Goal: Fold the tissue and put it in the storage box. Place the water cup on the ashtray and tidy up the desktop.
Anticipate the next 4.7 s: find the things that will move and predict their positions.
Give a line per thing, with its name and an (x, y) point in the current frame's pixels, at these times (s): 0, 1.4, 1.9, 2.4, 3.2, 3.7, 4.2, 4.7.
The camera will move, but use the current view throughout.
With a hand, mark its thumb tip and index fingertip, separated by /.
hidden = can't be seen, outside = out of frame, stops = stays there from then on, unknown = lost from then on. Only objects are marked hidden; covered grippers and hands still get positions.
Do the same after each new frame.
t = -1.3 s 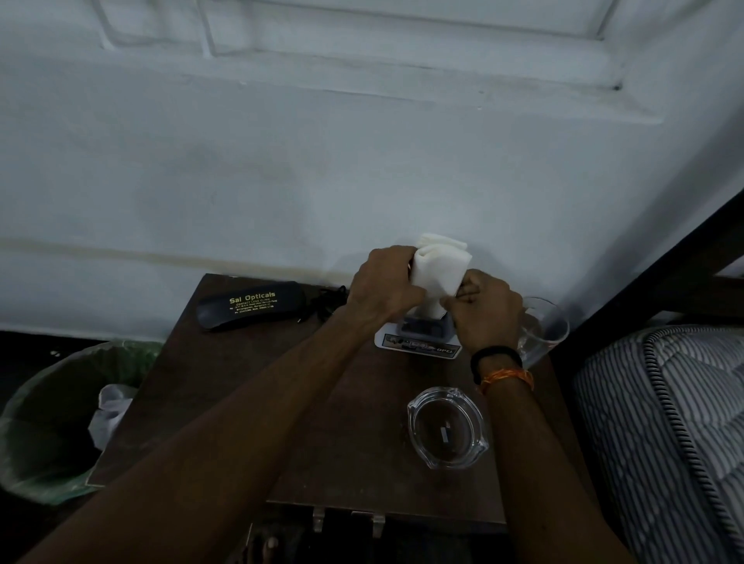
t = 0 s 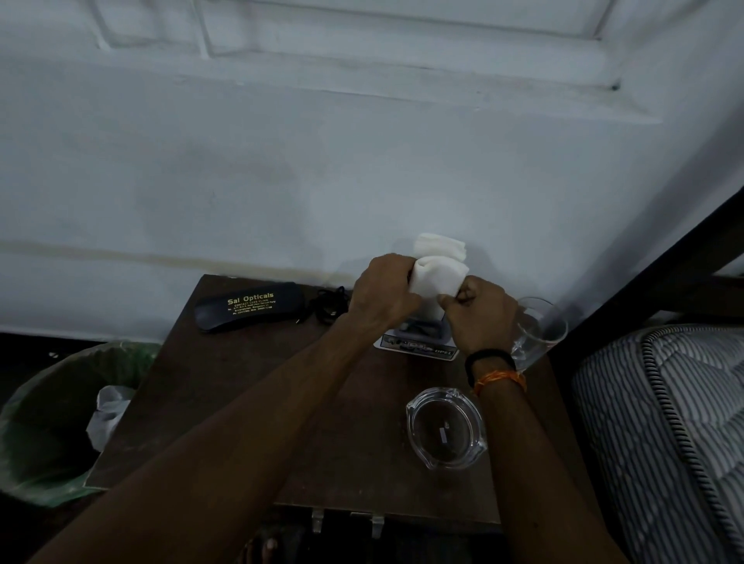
clear drinking glass: (537, 330) (523, 334) (556, 347) (503, 394) (499, 396) (509, 380) (527, 331) (523, 312)
round glass ashtray: (445, 428) (444, 430) (456, 422) (472, 421) (480, 422) (490, 401) (507, 354) (504, 333)
left hand: (421, 300)/(418, 278) (441, 489)/(439, 400) (460, 476)/(453, 395) (486, 471)/(475, 391) (431, 436)/(422, 374) (400, 394)/(382, 358) (395, 374)/(378, 354) (392, 369)/(369, 336)
right hand: (440, 295)/(450, 297) (493, 338)/(553, 306) (522, 346)/(594, 306) (474, 412)/(523, 358) (440, 457)/(505, 399) (455, 427)/(509, 387) (477, 367)/(526, 338) (474, 346)/(517, 326)

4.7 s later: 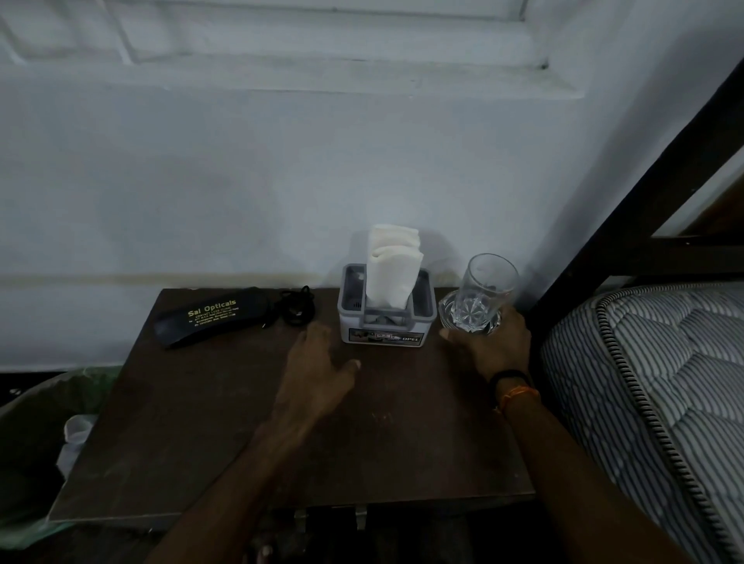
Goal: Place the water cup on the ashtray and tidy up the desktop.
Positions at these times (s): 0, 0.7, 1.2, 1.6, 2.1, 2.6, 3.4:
black eyeglass case with yellow text: (212, 316) (212, 316) (212, 316) (212, 316) (208, 313) (200, 310) (197, 308)
left hand: (359, 361)/(335, 332) (372, 360)/(354, 316) (375, 362)/(353, 319) (371, 361)/(350, 320) (231, 332)/(213, 303) (203, 332)/(187, 297) (211, 328)/(186, 296)
right hand: (438, 329)/(480, 305) (469, 333)/(484, 321) (407, 350)/(415, 327) (400, 352)/(411, 326) (323, 380)/(320, 381) (278, 370)/(277, 365) (286, 371)/(283, 358)

